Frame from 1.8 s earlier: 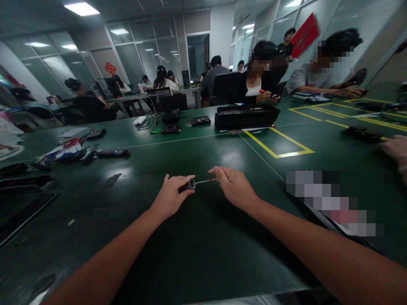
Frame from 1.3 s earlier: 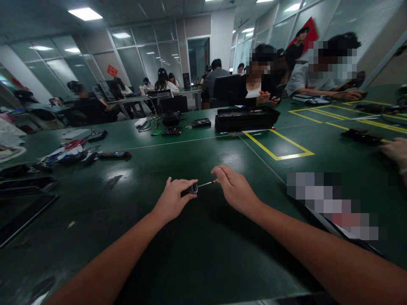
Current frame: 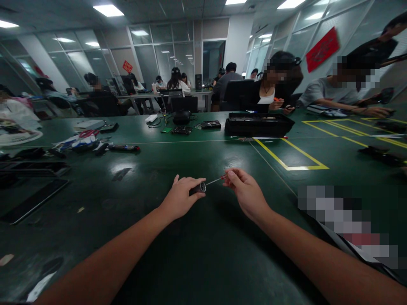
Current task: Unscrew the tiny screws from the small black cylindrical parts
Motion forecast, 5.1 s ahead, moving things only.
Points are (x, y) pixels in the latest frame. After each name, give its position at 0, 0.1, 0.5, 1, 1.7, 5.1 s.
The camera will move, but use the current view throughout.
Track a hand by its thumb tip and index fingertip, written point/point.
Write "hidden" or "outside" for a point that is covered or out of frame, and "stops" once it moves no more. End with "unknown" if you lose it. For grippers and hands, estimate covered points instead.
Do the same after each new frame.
small red-handled screwdriver: (222, 179) (223, 179) (227, 179) (231, 173) (229, 175) (224, 180)
small black cylindrical part: (200, 187) (201, 189) (199, 186) (200, 188) (193, 178) hidden
left hand: (202, 193)/(206, 180) (203, 194)/(208, 180) (200, 190)/(205, 179) (202, 193)/(207, 180) (201, 182)/(201, 182) unknown
right hand: (228, 171)/(225, 173) (229, 170)/(226, 174) (232, 168)/(232, 173) (240, 164)/(238, 169) (237, 165)/(235, 170) (229, 169)/(226, 175)

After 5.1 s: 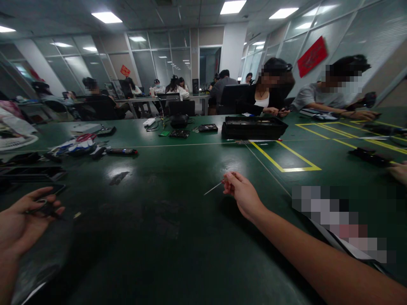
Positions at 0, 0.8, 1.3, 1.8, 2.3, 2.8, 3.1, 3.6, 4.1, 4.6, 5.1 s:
small black cylindrical part: hidden (177, 173) (190, 185) (192, 187) (191, 188) (195, 189) (198, 195) (198, 193) (194, 190) (194, 189) (196, 185)
right hand: (225, 172)/(223, 178) (225, 171)/(222, 178) (224, 174)/(221, 172) (218, 181)/(216, 180) (215, 181)/(221, 197) (221, 178)/(214, 181) (221, 181)/(216, 175) (223, 177)/(215, 183) (219, 181)/(212, 183) (222, 180)/(217, 182) (231, 170)/(230, 177)

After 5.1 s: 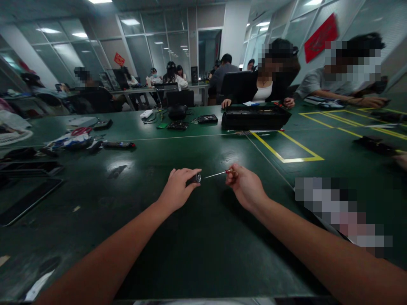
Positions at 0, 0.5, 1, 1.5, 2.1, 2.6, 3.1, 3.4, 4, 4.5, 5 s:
small black cylindrical part: (196, 178) (196, 181) (197, 183) (197, 182) (197, 184) (198, 185) (198, 184) (197, 182) (190, 176) (203, 179) (169, 165)
left hand: (198, 184)/(202, 172) (198, 186)/(203, 174) (199, 187)/(204, 175) (200, 187)/(204, 175) (199, 189)/(205, 176) (200, 189)/(205, 176) (199, 189)/(205, 176) (200, 187)/(204, 174) (195, 181)/(195, 167) (207, 186)/(208, 181) (182, 167)/(179, 170)
right hand: (231, 161)/(231, 168) (228, 164)/(225, 168) (225, 167)/(222, 171) (227, 167)/(223, 171) (226, 168)/(223, 172) (226, 168)/(223, 173) (225, 169)/(222, 173) (229, 166)/(227, 169) (231, 164)/(227, 167) (231, 165)/(227, 168) (228, 167)/(225, 169)

